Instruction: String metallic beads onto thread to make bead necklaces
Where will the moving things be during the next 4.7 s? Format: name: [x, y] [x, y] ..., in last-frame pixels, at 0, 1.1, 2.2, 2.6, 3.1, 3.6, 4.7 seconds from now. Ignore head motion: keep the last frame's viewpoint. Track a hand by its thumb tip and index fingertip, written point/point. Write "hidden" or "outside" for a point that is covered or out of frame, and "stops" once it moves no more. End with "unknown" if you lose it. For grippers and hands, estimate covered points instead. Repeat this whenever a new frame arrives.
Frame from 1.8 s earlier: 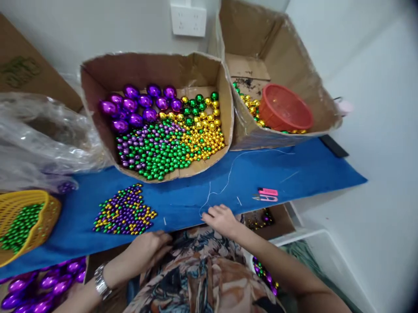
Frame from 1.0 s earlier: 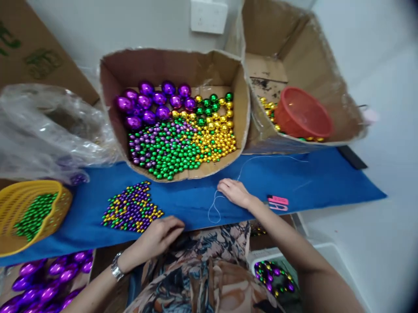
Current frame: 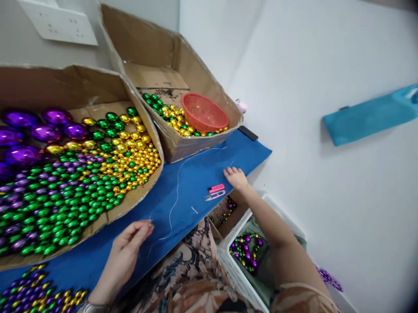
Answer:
thin white thread: [178, 187] [176, 186] [176, 187] [170, 189] [166, 216] [164, 221] [167, 216]
long thin beading needle: [231, 164] [159, 222] [157, 226] [146, 223] [111, 258] [74, 295] [84, 286]
left hand: [152, 225]/[151, 225] [152, 229]/[156, 225] [153, 227]/[156, 224] [149, 222]/[148, 224] [128, 279]/[132, 271] outside outside/[59, 299]
right hand: [230, 175]/[226, 171] [167, 225]/[163, 225] [163, 229]/[160, 228] [159, 235]/[148, 232] [156, 219]/[155, 218] [99, 294]/[90, 293] [116, 277]/[97, 281]

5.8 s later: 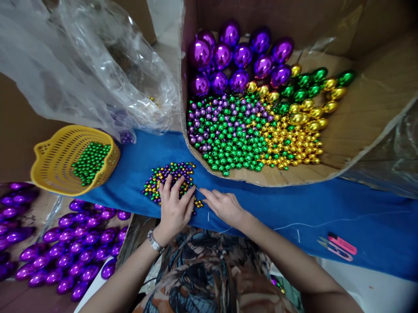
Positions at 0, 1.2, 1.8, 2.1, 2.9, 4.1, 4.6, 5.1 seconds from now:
thin white thread: [294, 224] [294, 223] [295, 223] [295, 223] [295, 222] [284, 216] stops
long thin beading needle: [198, 189] [197, 186] [195, 185] [195, 185] [195, 185] [193, 179] [194, 179] [196, 178]
left hand: [192, 198]/[196, 187] [190, 194]/[194, 184] [190, 193]/[193, 184] [189, 193]/[192, 184] [190, 194]/[194, 187] [186, 189]/[188, 179] [188, 188]/[190, 182] [189, 187]/[192, 177]
right hand: [205, 200]/[200, 189] [203, 199]/[198, 185] [202, 198]/[196, 185] [201, 198]/[196, 184] [200, 196]/[195, 184] [197, 190]/[195, 181] [200, 191]/[196, 181] [201, 190]/[199, 180]

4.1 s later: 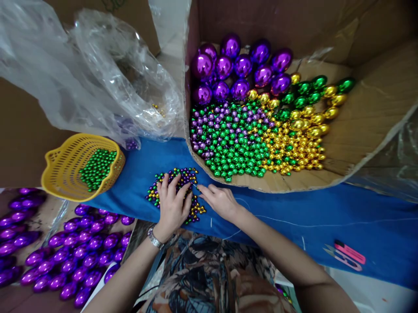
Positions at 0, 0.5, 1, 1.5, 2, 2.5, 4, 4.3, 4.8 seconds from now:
long thin beading needle: [195, 184] [197, 185] [199, 183] [197, 184] [192, 186] [195, 191] [197, 201] [197, 200] [192, 194]
left hand: [189, 194]/[191, 184] [191, 194]/[192, 188] [192, 192]/[195, 183] [193, 195]/[197, 187] [185, 195]/[187, 187] [183, 198]/[188, 192] [187, 206]/[191, 199] [188, 206]/[193, 199] [185, 202]/[188, 195]
right hand: [200, 196]/[197, 186] [202, 197]/[199, 186] [204, 196]/[201, 186] [202, 196]/[199, 185] [198, 198]/[195, 188] [205, 203]/[200, 193] [206, 212]/[201, 204] [205, 211]/[201, 202] [202, 206]/[198, 197]

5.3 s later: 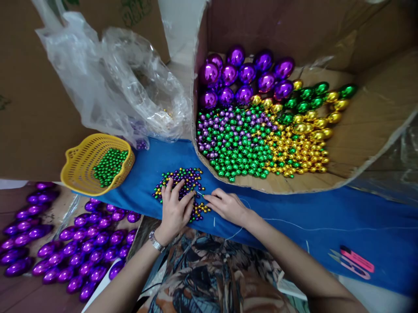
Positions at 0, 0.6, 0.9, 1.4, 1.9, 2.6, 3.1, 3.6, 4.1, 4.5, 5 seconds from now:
thin white thread: [289, 223] [290, 224] [292, 225] [296, 228] [301, 223] [299, 228] [295, 226] stops
long thin beading needle: [199, 194] [203, 192] [203, 187] [199, 196] [202, 198] [202, 195] [206, 193] [209, 191] [208, 190] [203, 193] [199, 199]
left hand: [191, 199]/[195, 192] [196, 196]/[201, 189] [197, 195]/[202, 188] [192, 191]/[193, 193] [198, 196]/[197, 196] [189, 207]/[188, 204] [189, 212]/[191, 209] [203, 198]/[204, 186] [203, 196]/[203, 186] [196, 201]/[198, 194] [189, 206]/[191, 200]
right hand: [208, 205]/[205, 197] [211, 203]/[208, 195] [207, 202]/[204, 190] [208, 212]/[205, 191] [214, 208]/[208, 193] [217, 208]/[208, 197] [219, 205]/[212, 196] [222, 202]/[214, 193] [221, 202]/[213, 192] [216, 203]/[209, 194] [215, 207]/[207, 201]

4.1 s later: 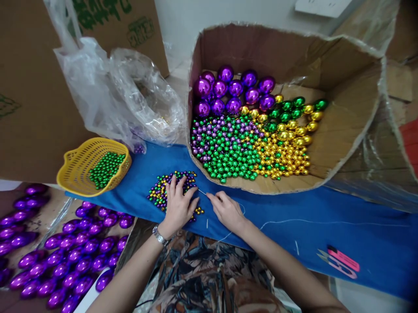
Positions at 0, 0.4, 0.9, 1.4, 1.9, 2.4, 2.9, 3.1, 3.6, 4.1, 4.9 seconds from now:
long thin beading needle: [202, 192] [196, 195] [192, 201] [193, 198] [193, 195] [195, 199] [193, 197] [193, 197] [194, 198] [198, 196] [195, 195]
left hand: [196, 198]/[197, 189] [189, 202]/[191, 195] [183, 207]/[185, 202] [183, 207]/[186, 201] [184, 207]/[186, 201] [184, 207]/[185, 200] [185, 207]/[187, 198] [185, 207]/[186, 198] [187, 207]/[190, 199] [190, 201]/[192, 191] [188, 197]/[192, 189]
right hand: [214, 204]/[207, 195] [209, 204]/[202, 196] [208, 209]/[200, 203] [207, 206]/[200, 199] [208, 204]/[200, 197] [208, 207]/[202, 197] [208, 206]/[200, 199] [208, 205]/[200, 198] [206, 206]/[199, 200] [211, 205]/[204, 197] [208, 206]/[203, 196]

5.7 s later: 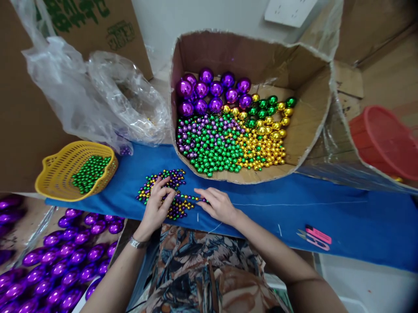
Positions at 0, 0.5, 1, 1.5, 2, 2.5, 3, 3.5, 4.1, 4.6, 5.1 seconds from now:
thin white thread: [271, 204] [274, 206] [263, 200] [281, 206] [281, 205] [282, 204] [278, 203] [275, 199] [281, 200] hidden hidden
long thin beading needle: [184, 196] [185, 196] [176, 195] [198, 196] [201, 194] [180, 212] [154, 215] [183, 188] [190, 192] hidden hidden
short strand of purple, green and gold beads: [194, 198] [195, 199] [228, 202] [261, 205] [261, 205] [259, 205] [255, 201] [255, 201] [255, 201] hidden hidden
left hand: [174, 193]/[175, 195] [175, 194]/[176, 196] [164, 194]/[165, 196] [189, 212]/[191, 195] [197, 197]/[197, 178] [174, 229]/[181, 222] [173, 232]/[182, 227] [169, 216]/[167, 203] [181, 208]/[180, 189] [195, 209]/[182, 186] [192, 212]/[189, 191]
right hand: [199, 204]/[194, 190] [199, 206]/[195, 190] [224, 200]/[228, 201] [208, 200]/[204, 198] [213, 199]/[207, 196] [190, 213]/[186, 207] [165, 212]/[164, 205] [196, 195]/[189, 188] [201, 200]/[194, 192] [198, 195]/[194, 187] [204, 199]/[196, 191]

